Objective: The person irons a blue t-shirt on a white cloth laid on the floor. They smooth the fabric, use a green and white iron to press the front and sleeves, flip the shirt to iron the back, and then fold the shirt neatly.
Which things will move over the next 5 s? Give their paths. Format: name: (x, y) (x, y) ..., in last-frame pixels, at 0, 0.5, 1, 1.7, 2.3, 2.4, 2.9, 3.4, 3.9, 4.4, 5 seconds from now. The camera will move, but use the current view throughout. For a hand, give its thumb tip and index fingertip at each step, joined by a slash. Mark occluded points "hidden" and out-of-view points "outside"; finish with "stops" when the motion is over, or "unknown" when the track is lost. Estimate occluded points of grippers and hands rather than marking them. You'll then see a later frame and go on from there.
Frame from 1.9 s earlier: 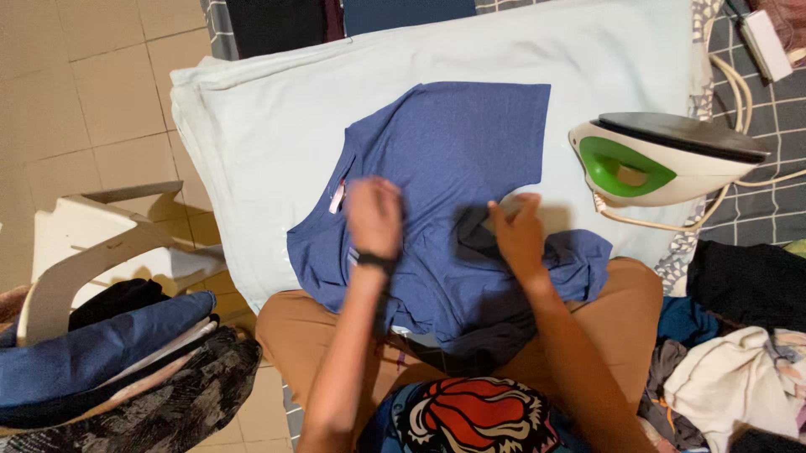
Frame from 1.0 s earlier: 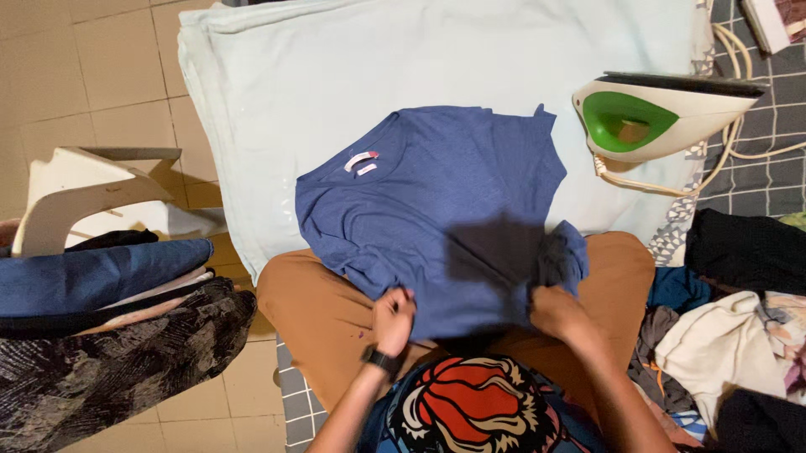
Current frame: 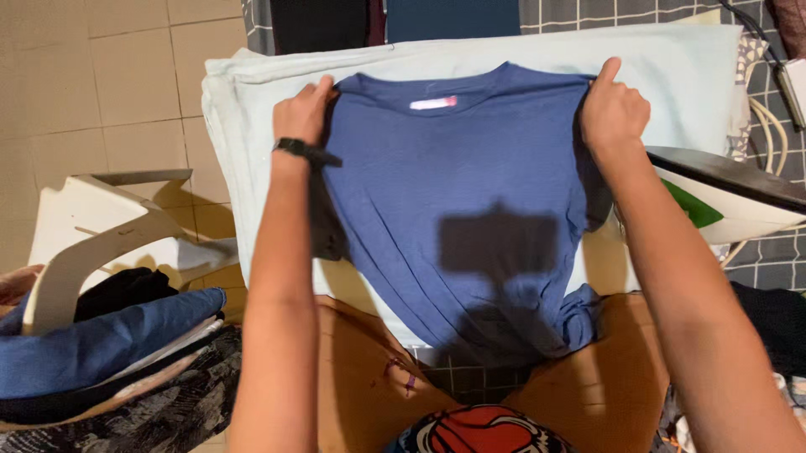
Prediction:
blue t-shirt: (460, 201) (462, 207) (460, 220) (463, 229) (458, 222) (455, 221) (457, 220) (447, 217) (450, 215) (468, 218) (461, 212)
left hand: (334, 93)/(328, 86) (417, 307)/(408, 323) (391, 332)/(376, 311) (389, 106)/(372, 97) (389, 111)/(375, 80) (368, 125)/(350, 100) (306, 140)/(289, 140) (487, 280)/(495, 236) (404, 159)/(374, 129) (322, 201)/(299, 188) (296, 235)/(289, 247)
right hand: (595, 83)/(613, 74) (535, 299)/(576, 279) (545, 349)/(537, 323) (545, 108)/(564, 73) (534, 114)/(538, 97) (526, 134)/(530, 110) (498, 149)/(510, 111) (511, 210)/(526, 180) (558, 209)/(588, 179) (371, 167)/(355, 131) (325, 159)/(314, 132)

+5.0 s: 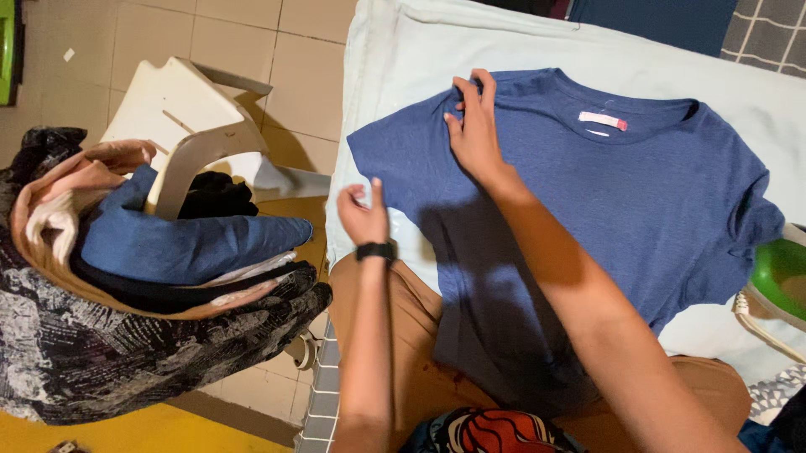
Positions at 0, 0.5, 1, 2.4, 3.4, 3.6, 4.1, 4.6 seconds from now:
blue t-shirt: (567, 220) (571, 219) (544, 234) (538, 217) (543, 223) stops
green and white iron: (781, 274) (781, 274) (781, 274) (804, 280) (650, 237) (669, 209) (668, 215) (644, 233)
left hand: (378, 184)/(365, 193) (372, 199)/(360, 197) (513, 86)/(514, 73) (610, 334)/(635, 298) (519, 197)/(523, 171) (523, 197)/(528, 171) (522, 197)/(527, 171) (514, 191)/(527, 170)
right hand: (450, 118)/(456, 86) (464, 129)/(461, 96) (670, 137)/(682, 135) (792, 286)/outside (685, 233)/(709, 206) (708, 201)/(741, 177) (705, 213)/(732, 186) (671, 229)/(692, 204)

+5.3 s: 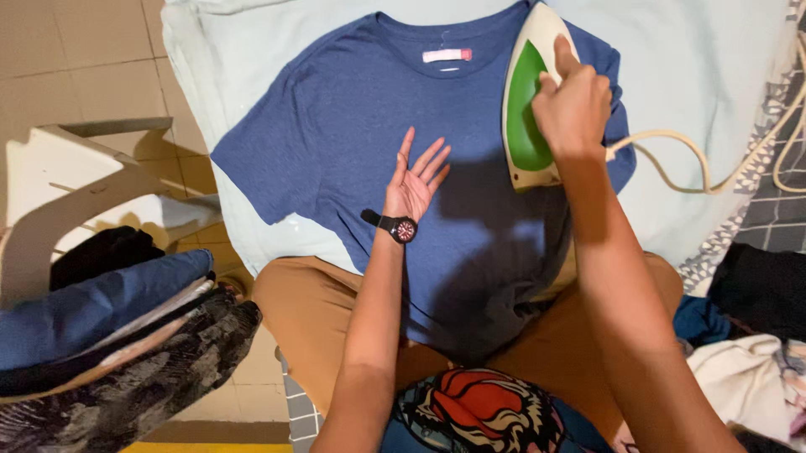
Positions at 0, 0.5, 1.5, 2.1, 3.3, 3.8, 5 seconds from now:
green and white iron: (538, 101) (522, 103) (502, 142) (460, 140) (404, 138) (391, 136) (349, 123)
left hand: (396, 151)/(410, 127) (394, 151)/(408, 127) (400, 156)/(411, 132) (416, 153)/(395, 113) (291, 121)/(261, 102) (292, 108)/(266, 91) (319, 148)/(310, 120)
right hand: (548, 80)/(564, 39) (529, 87)/(542, 50) (505, 130)/(511, 90) (452, 139)/(444, 108) (396, 131)/(375, 106) (381, 133)/(362, 104) (336, 112)/(329, 76)

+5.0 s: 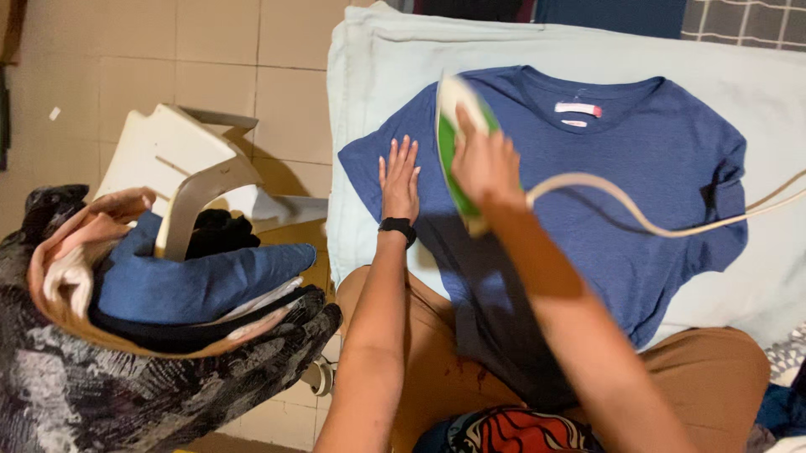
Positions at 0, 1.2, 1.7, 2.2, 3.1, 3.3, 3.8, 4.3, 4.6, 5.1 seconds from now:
blue t-shirt: (554, 220) (549, 222) (542, 223) (541, 220) (522, 209) (515, 210) (515, 210) (500, 210) (503, 228) (545, 253)
green and white iron: (469, 154) (472, 157) (523, 161) (552, 183) (732, 222) outside (773, 215) (798, 222) (792, 233) (792, 233)
left hand: (416, 168)/(416, 141) (421, 168)/(416, 138) (441, 178)/(414, 137) (434, 177)/(412, 135) (611, 235)/(606, 184) (666, 272)/(696, 227) (650, 239)/(651, 211) (659, 253)/(662, 233) (672, 322)/(677, 304) (430, 192)/(413, 191)
right hand: (461, 141)/(462, 108) (463, 141)/(465, 106) (521, 146)/(509, 115) (558, 176)/(544, 145) (773, 230)/(804, 212) outside (778, 231)/(802, 231) (791, 238)/outside (775, 248)/outside (556, 139)/(578, 116)

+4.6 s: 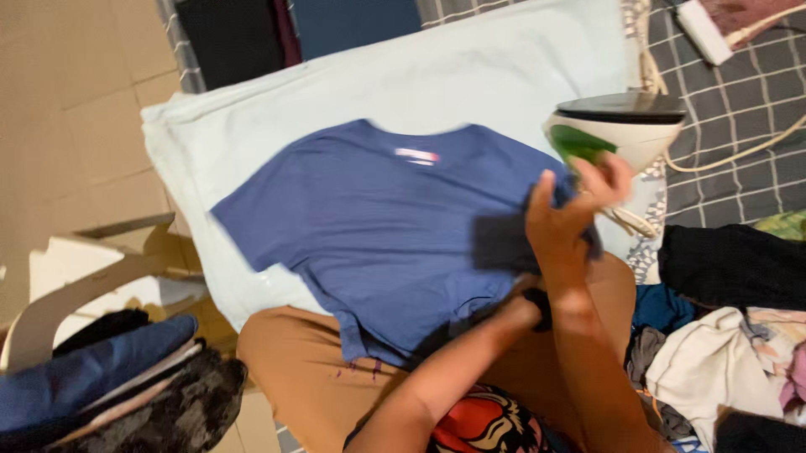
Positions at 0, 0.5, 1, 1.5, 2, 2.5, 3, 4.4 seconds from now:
blue t-shirt: (403, 233) (406, 248) (406, 241) (421, 222) (416, 224) (430, 227) (442, 248) (434, 241)
left hand: (573, 262)/(571, 243) (287, 234)/(277, 238) (249, 172)/(247, 176) (290, 144)/(266, 132) (314, 209)/(307, 224) (359, 267)/(362, 275) (335, 227)/(321, 229) (337, 235)/(288, 200)
right hand: (552, 173)/(584, 157) (376, 147)/(382, 121) (405, 122)/(412, 116) (393, 115)/(398, 102) (380, 142)/(382, 119) (484, 201)/(488, 178) (458, 171)/(466, 154) (603, 171)/(678, 158)

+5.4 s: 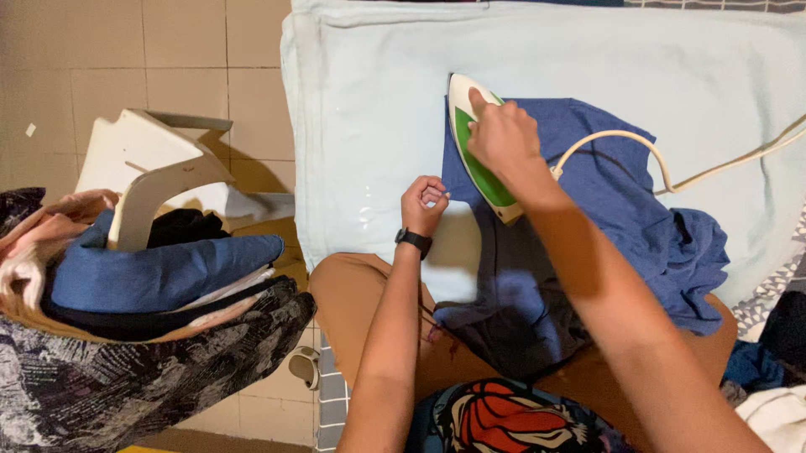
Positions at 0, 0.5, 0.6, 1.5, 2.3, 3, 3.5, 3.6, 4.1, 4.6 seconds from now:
blue t-shirt: (579, 226) (575, 227) (576, 230) (568, 236) (562, 228) (570, 229) (576, 234) stops
green and white iron: (485, 145) (472, 147) (473, 151) (515, 167) (522, 181) (542, 185) (526, 193) (534, 166) (520, 182) (509, 202)
left hand: (446, 194)/(441, 187) (446, 194)/(440, 189) (445, 194)/(440, 189) (442, 196)/(433, 194) (454, 122)/(426, 126) (444, 116)/(440, 119) (447, 119)/(441, 120) (455, 124)/(441, 119) (455, 191)/(458, 151) (449, 193)/(453, 140)
right hand: (473, 125)/(473, 91) (463, 136)/(461, 101) (462, 140)/(457, 108) (511, 154)/(517, 119) (519, 168)/(535, 125) (537, 162)/(545, 145) (524, 184)/(537, 148) (537, 147)/(550, 111) (513, 168)/(519, 131) (502, 190)/(496, 158)

